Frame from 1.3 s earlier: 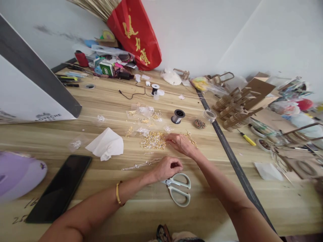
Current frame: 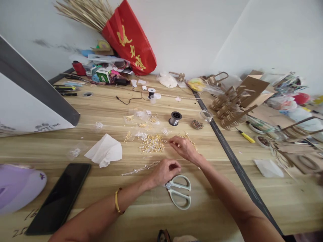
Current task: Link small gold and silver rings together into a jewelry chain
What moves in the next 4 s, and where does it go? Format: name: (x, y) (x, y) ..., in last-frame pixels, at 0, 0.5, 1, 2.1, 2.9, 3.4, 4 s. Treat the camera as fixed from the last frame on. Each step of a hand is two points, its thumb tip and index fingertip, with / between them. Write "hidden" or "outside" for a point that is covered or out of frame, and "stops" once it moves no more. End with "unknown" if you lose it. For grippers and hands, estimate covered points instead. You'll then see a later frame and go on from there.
small silver ring link: (168, 142) (174, 149) (174, 151) (171, 148) (170, 148) (171, 146) (169, 149)
left hand: (181, 170)/(182, 172) (176, 152)/(175, 154) (173, 151)/(173, 151) (172, 150)/(171, 151) (171, 148)/(169, 152) (172, 148)/(169, 150) (163, 154)/(163, 156)
right hand: (171, 144)/(168, 143) (180, 155)/(173, 147) (177, 154)/(176, 156) (171, 152)/(168, 149) (172, 150)/(170, 153) (173, 149)/(171, 151) (171, 149)/(169, 150)

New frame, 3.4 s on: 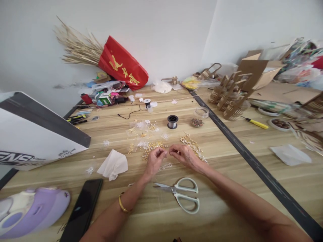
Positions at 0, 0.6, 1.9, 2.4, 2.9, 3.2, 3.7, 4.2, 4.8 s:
small silver ring link: (168, 151) (169, 153) (161, 150) stops
left hand: (169, 152)/(167, 155) (164, 160)/(165, 162) (159, 151)/(158, 151) stops
right hand: (171, 153)/(170, 156) (170, 153)/(169, 155) (164, 153)/(162, 153) stops

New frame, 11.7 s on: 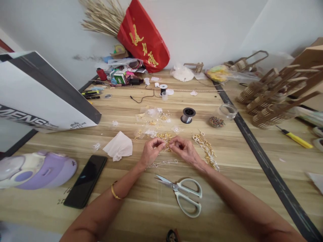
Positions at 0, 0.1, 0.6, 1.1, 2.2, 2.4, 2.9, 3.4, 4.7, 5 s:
small silver ring link: (168, 144) (168, 144) (167, 143) (169, 142) (167, 146) (167, 145) (174, 141) (178, 137) stops
left hand: (166, 144)/(165, 146) (166, 144)/(166, 146) (166, 143)/(165, 146) (166, 145)/(166, 147) (166, 146)/(167, 148) (166, 146)/(167, 148) (162, 139)/(162, 140) (165, 142)/(167, 142) (168, 138)/(168, 140) (169, 137)/(169, 139)
right hand: (170, 146)/(170, 146) (170, 146)/(170, 147) (170, 144)/(169, 146) (172, 142)/(171, 148) (169, 148)/(167, 150) (170, 148)/(167, 149) (175, 143)/(174, 144) (180, 138)/(179, 140) stops

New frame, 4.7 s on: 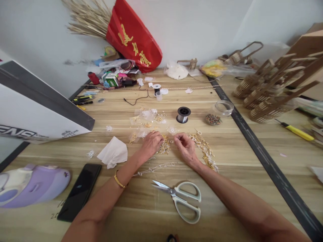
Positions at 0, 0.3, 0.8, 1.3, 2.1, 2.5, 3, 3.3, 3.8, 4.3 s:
small silver ring link: (174, 138) (173, 138) (165, 151) stops
small gold ring: hidden (164, 139) (160, 148) (163, 152) stops
left hand: (163, 140)/(164, 143) (164, 140)/(164, 142) (160, 148)/(160, 147) (162, 151)/(162, 150) stops
right hand: (175, 139)/(175, 141) (174, 139)/(175, 142) (167, 154)/(166, 155) stops

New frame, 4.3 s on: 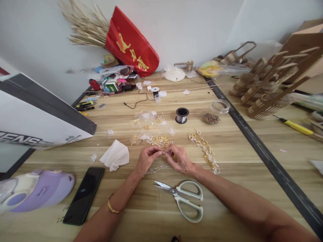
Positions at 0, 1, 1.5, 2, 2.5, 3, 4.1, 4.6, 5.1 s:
small silver ring link: (164, 152) (164, 152) (164, 152) (164, 152) (164, 152) (163, 151) (170, 141) stops
left hand: (164, 153)/(163, 153) (162, 152)/(162, 152) (163, 153)/(162, 153) (163, 154)/(163, 155) (163, 153)/(164, 155) (163, 151)/(163, 154) (172, 164)/(172, 167) (173, 165)/(172, 167) (173, 161)/(173, 164)
right hand: (166, 155)/(166, 156) (166, 155)/(166, 156) (166, 155)/(165, 156) (165, 155)/(164, 156) (165, 155)/(165, 156) (165, 155)/(165, 155) (171, 141)/(172, 145) stops

